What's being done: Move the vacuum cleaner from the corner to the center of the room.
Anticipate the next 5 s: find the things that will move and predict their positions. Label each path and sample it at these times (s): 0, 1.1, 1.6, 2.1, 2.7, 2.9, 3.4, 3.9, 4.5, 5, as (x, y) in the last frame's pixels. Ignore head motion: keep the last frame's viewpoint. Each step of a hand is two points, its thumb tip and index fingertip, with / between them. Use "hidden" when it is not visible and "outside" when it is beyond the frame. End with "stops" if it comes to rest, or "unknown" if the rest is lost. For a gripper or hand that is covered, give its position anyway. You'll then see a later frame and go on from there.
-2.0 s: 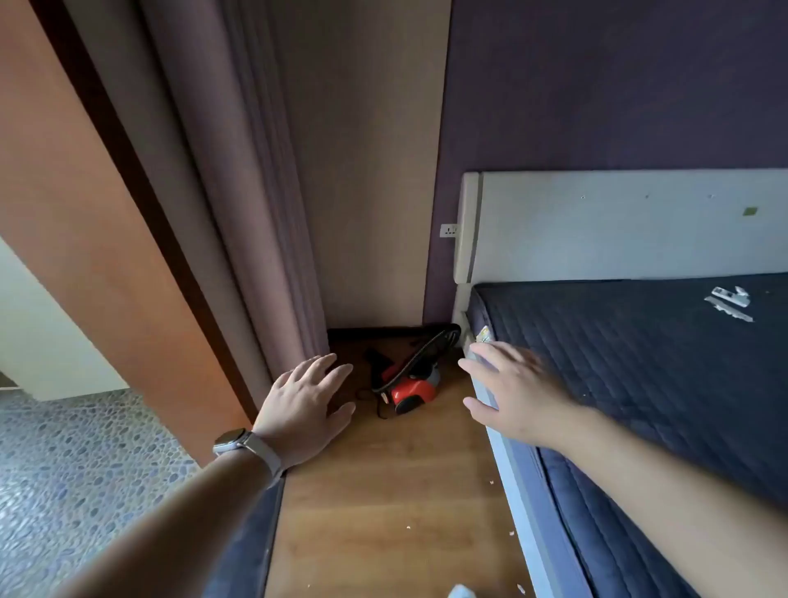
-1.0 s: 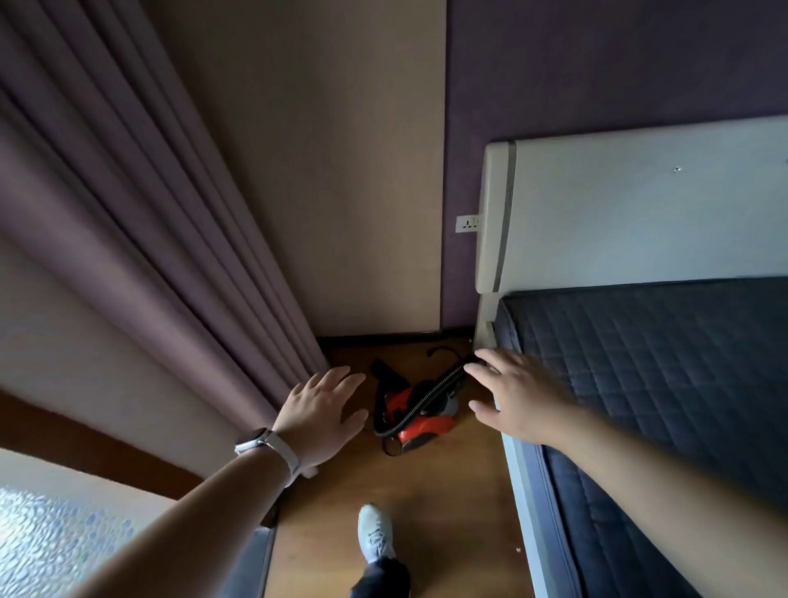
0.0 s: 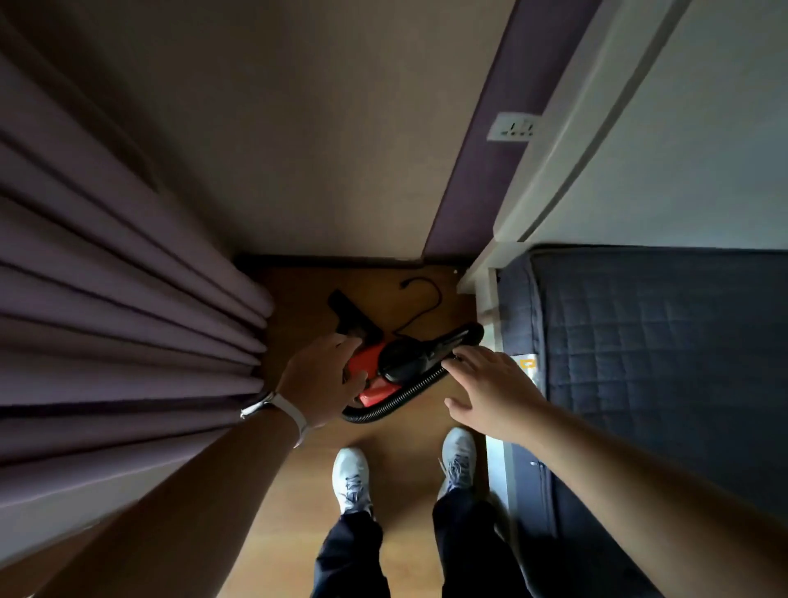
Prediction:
red and black vacuum cleaner: (388, 367) (388, 370) (398, 382) (386, 383) (385, 374) (378, 368) (381, 341) (439, 194) (373, 194) (320, 188)
left hand: (365, 373)/(355, 344) (405, 366)/(397, 350) (414, 373)/(411, 366) (412, 359)/(406, 360) (423, 339)/(414, 330) (421, 332)/(414, 329) (446, 304)/(441, 305) outside outside outside
right hand: (447, 402)/(448, 368) (439, 377)/(451, 364) (438, 363)/(447, 356) (442, 364)/(447, 358) (455, 347)/(465, 343) (466, 338)/(477, 329) (569, 273)/(591, 250) (688, 149)/(737, 129) (556, 220)/(570, 193) (556, 220)/(617, 205)

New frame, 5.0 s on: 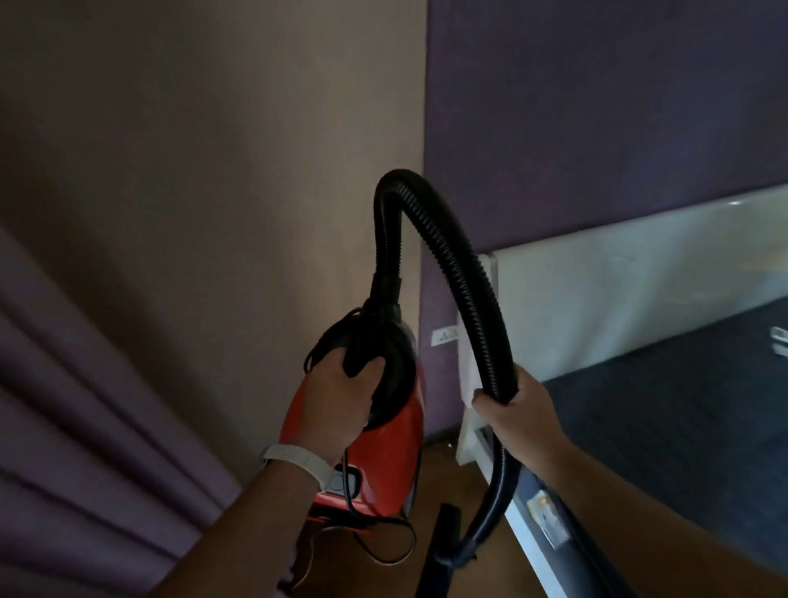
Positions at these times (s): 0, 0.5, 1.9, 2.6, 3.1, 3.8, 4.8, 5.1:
red and black vacuum cleaner: (361, 419) (484, 503) hidden hidden hidden hidden hidden hidden
left hand: (378, 354)/(378, 365) (516, 439)/(513, 445) unknown
right hand: (473, 402)/(485, 393) (660, 513)/(693, 527) unknown

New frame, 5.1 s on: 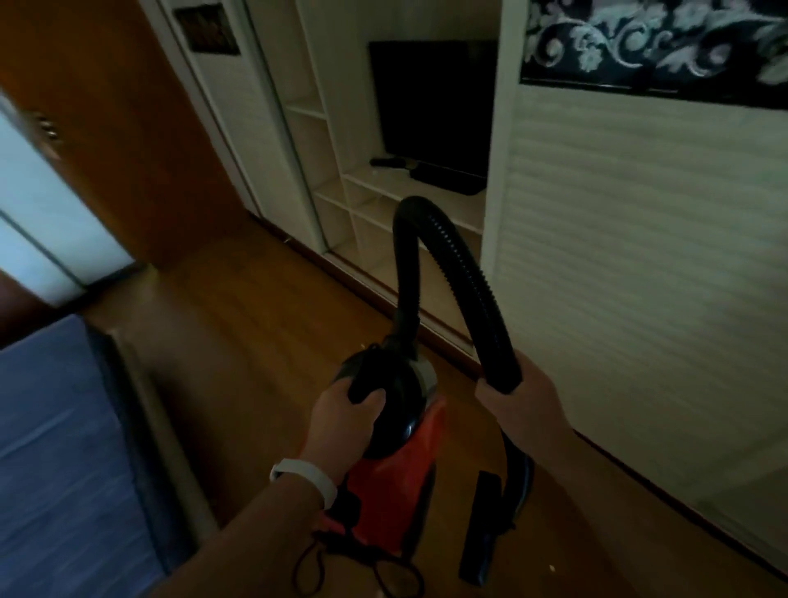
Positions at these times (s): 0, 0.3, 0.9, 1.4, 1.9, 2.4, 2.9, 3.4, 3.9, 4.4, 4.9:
red and black vacuum cleaner: (382, 450) (325, 395) (235, 300) (229, 256) (207, 213) (164, 201) (129, 184) (108, 167) (59, 179) outside outside
left hand: (380, 391)/(375, 404) (331, 352)/(325, 366) (238, 272)/(237, 285) (223, 243)/(223, 247) (198, 204)/(198, 204) (159, 190)/(160, 192) (127, 179)/(127, 183) (99, 165)/(98, 163) (50, 180)/(49, 178) outside outside
right hand: (474, 385)/(485, 380) (412, 322)/(415, 306) (294, 246)/(300, 244) (259, 209)/(264, 208) (236, 178)/(237, 170) (191, 164)/(196, 163) (148, 150)/(150, 148) (123, 144)/(125, 139) (73, 154)/(74, 150) (5, 159)/(4, 153) outside

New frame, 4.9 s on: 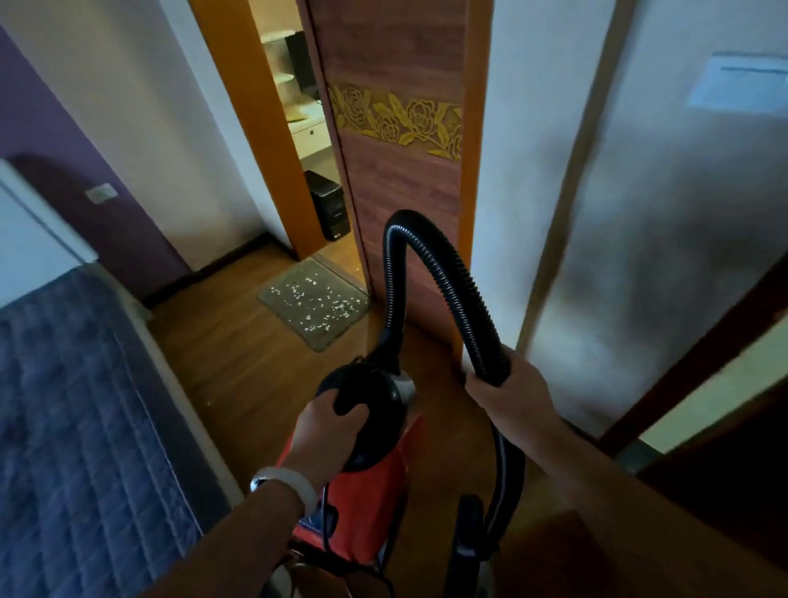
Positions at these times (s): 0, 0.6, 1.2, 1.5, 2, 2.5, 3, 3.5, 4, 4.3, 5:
red and black vacuum cleaner: (355, 462) (321, 345) (231, 261) (227, 242) (217, 203) (155, 208) (111, 194) (121, 178) (123, 177) (130, 187) (173, 231)
left hand: (362, 404)/(356, 409) (316, 312)/(313, 321) (240, 244)/(239, 250) (233, 228)/(232, 235) (216, 196)/(216, 201) (159, 197)/(158, 204) (123, 183)/(122, 185) (124, 173)/(125, 177) (130, 175)/(130, 177) (142, 190)/(140, 193) (183, 231)/(180, 235)
right hand: (466, 381)/(475, 373) (388, 267)/(397, 264) (289, 198)/(306, 211) (283, 195)/(285, 189) (257, 164)/(260, 162) (192, 165)/(198, 165) (158, 157)/(162, 156) (156, 159)/(159, 157) (163, 158)/(168, 159) (165, 166)/(167, 165) (204, 212)/(203, 210)

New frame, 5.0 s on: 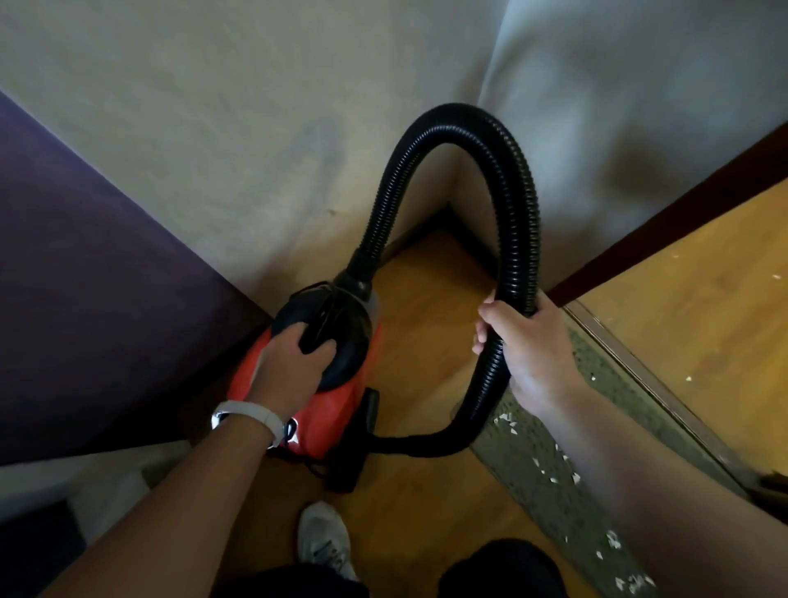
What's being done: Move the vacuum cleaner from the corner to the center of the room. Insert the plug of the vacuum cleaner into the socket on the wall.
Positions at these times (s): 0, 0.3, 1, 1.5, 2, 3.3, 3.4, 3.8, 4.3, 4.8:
red and black vacuum cleaner: (310, 374) (349, 383) (413, 376) (413, 372) (404, 377) (360, 445) stops
black power plug with cord: hidden hidden hidden hidden hidden (309, 407) (311, 408) (316, 396) (317, 443) (252, 380)
left hand: (331, 340)/(319, 353) (362, 336)/(354, 349) (419, 339)/(407, 348) (414, 336)/(409, 338) (376, 372)/(365, 379) (227, 431)/(209, 465) (214, 435)/(192, 473) (249, 404)/(271, 429) (309, 393)/(310, 411) (284, 400)/(285, 410)
right hand: (476, 313)/(486, 309) (484, 324)/(490, 323) (494, 360)/(501, 362) (480, 364)/(487, 364) (482, 370)/(498, 366) (320, 387)/(339, 391) (327, 380)/(345, 391) (296, 404)/(326, 412) (302, 456)/(311, 456) (313, 400)/(302, 379)

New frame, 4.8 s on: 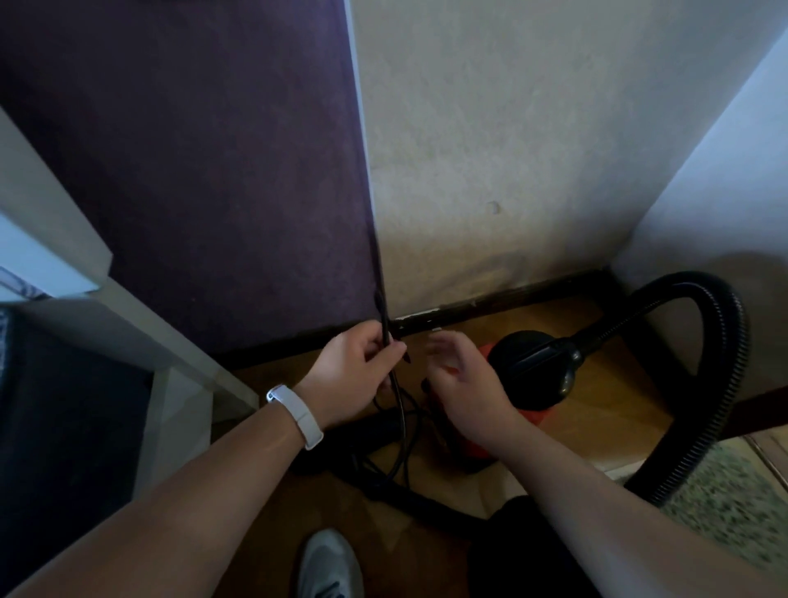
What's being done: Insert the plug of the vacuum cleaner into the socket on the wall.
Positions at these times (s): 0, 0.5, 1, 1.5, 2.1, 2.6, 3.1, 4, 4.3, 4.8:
black power plug with cord: (380, 302) (428, 337) (348, 259) (322, 270) (381, 210) (417, 217) (373, 138) outside outside outside
left hand: (401, 341)/(397, 353) (393, 446)/(384, 442) (416, 317)/(426, 340) (343, 253)/(377, 263) (406, 286)/(409, 321) (422, 368)/(409, 400) (331, 321)/(300, 365) (148, 172)/(116, 191) (149, 179)/(128, 195) (164, 188)/(143, 208)
right hand: (426, 365)/(423, 336) (419, 317)/(409, 328) (452, 329)/(458, 362) (426, 395)/(448, 423) (419, 244)/(413, 264) (420, 215)/(406, 238) (367, 142)/(372, 178) outside outside/(189, 0) outside

